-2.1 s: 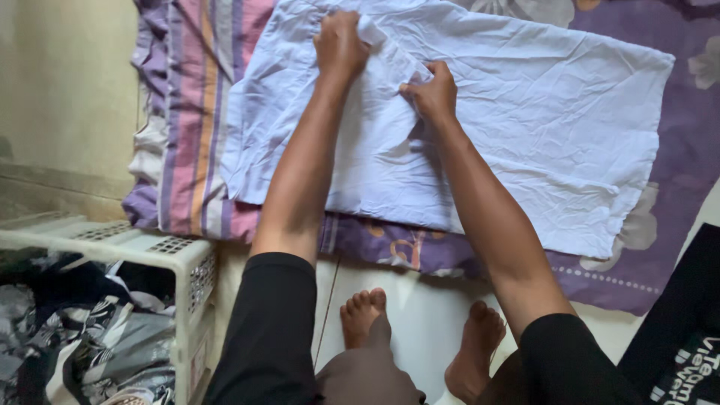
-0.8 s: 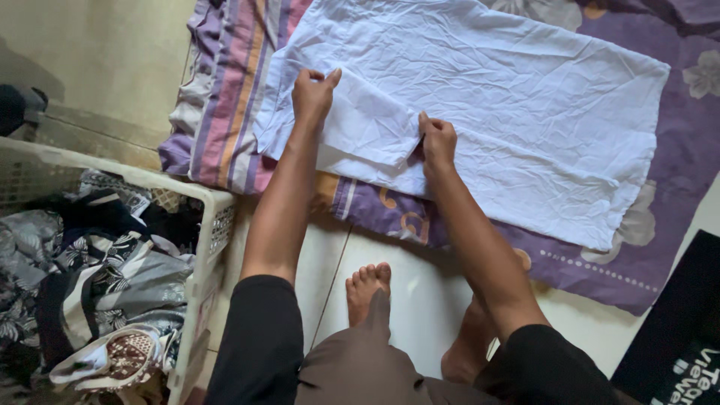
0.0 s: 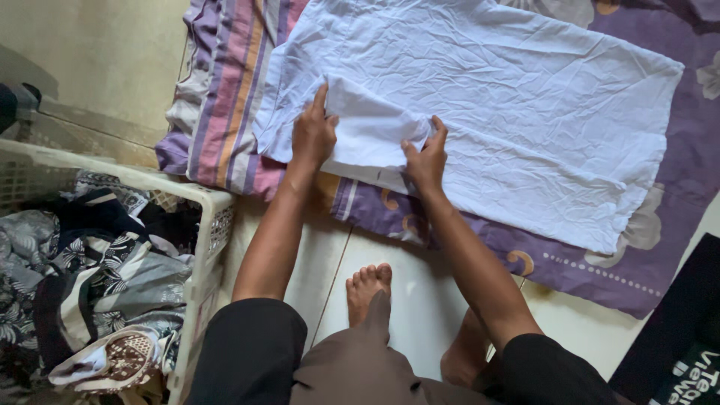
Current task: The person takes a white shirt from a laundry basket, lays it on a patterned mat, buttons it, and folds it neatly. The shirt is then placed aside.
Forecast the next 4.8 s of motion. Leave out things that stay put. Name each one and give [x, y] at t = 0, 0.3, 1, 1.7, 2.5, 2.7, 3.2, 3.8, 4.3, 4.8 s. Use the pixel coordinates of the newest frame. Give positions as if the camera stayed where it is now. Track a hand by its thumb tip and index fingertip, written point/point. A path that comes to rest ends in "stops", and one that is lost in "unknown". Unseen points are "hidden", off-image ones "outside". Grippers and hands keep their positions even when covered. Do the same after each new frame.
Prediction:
white shirt: [467, 115] [466, 112] [473, 112] [470, 90] [494, 91] [495, 98] [485, 143] [476, 148] [470, 143] [460, 149]
left hand: [336, 119]/[321, 80] [356, 122]/[361, 96] [353, 99]/[331, 60] [478, 51]/[485, 12] outside outside [330, 120]/[335, 115] [345, 125]/[348, 108] [337, 148]/[343, 146] [322, 35]/[313, 50]
right hand: [405, 143]/[436, 116] [398, 146]/[412, 117] [375, 148]/[399, 107] [526, 73]/[554, 36] [692, 102]/[696, 99] [695, 128]/[694, 126] [637, 201]/[633, 188] [560, 188]/[570, 169] [425, 196]/[413, 195] [427, 99]/[432, 86]

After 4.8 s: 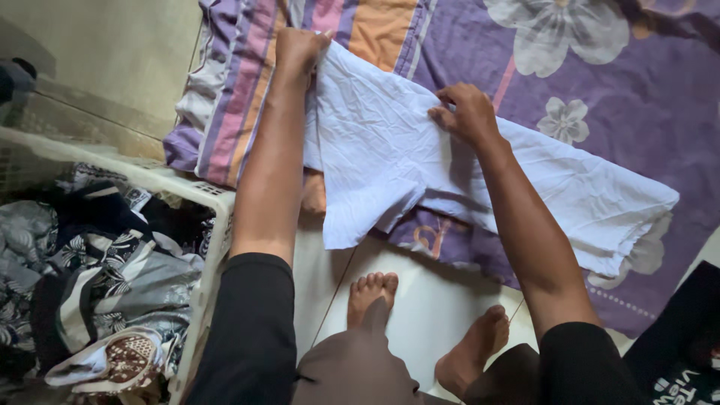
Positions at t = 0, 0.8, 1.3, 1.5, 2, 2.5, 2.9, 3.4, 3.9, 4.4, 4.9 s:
white shirt: [461, 163] [463, 156] [460, 153] [463, 150] [460, 158] [457, 150] [455, 156] [455, 159] [464, 166] [477, 163] [480, 168]
left hand: [331, 29]/[320, 43] [332, 39]/[321, 32] [318, 41]/[319, 13] [313, 30]/[307, 21] [329, 88]/[318, 92] [325, 50]/[322, 47] [330, 49]/[323, 56] [331, 42]/[330, 48] [316, 37]/[311, 31] [391, 88]/[366, 47] [442, 101]/[433, 51]
right hand: [435, 110]/[441, 97] [448, 88]/[457, 99] [450, 86]/[459, 96] [445, 90]/[459, 81] [344, 228]/[337, 200] [345, 211]/[345, 203] [311, 137]/[331, 115] [322, 149]/[318, 124] [364, 142]/[368, 118] [418, 124]/[445, 91] [475, 130]/[513, 109]

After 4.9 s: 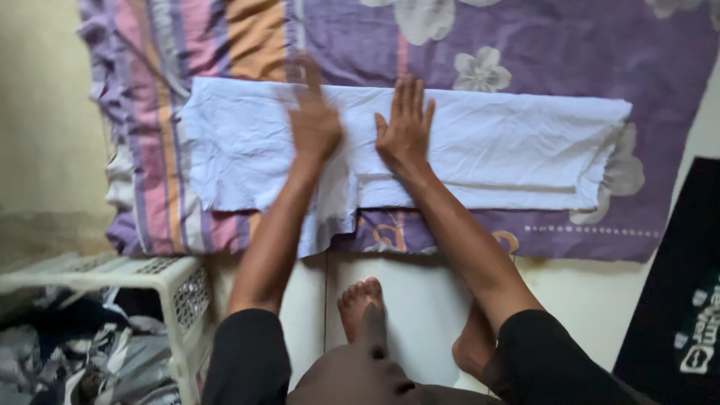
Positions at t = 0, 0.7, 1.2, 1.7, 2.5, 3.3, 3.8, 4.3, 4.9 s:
white shirt: [399, 149] [431, 140] [417, 148] [450, 146] [405, 154] [408, 138] [407, 149] [415, 153] [426, 160]
left hand: [333, 102]/[300, 61] [441, 114]/[430, 71] [521, 144]/[527, 102] [359, 119]/[344, 84] [298, 234]/[309, 206] [275, 121]/[269, 136] [277, 152]/[260, 129] [320, 146]/[291, 112] [520, 160]/[523, 116]
right hand: [380, 115]/[405, 80] [596, 121]/[636, 108] [578, 106]/[615, 86] [407, 139]/[414, 100] [374, 197]/[354, 195] [361, 124]/[369, 109] [353, 141]/[367, 106] [348, 152]/[362, 112] [536, 140]/[572, 119]

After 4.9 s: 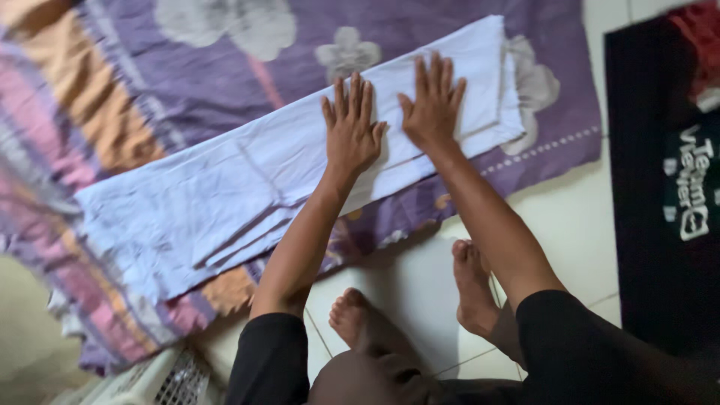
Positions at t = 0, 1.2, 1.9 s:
white shirt: [304, 163] [268, 164] [253, 183]
left hand: [385, 122]/[364, 82] [294, 104]/[334, 62] [234, 172]/[246, 145]
right hand: [399, 94]/[420, 58] [325, 73]/[316, 34] [251, 153]/[248, 145]

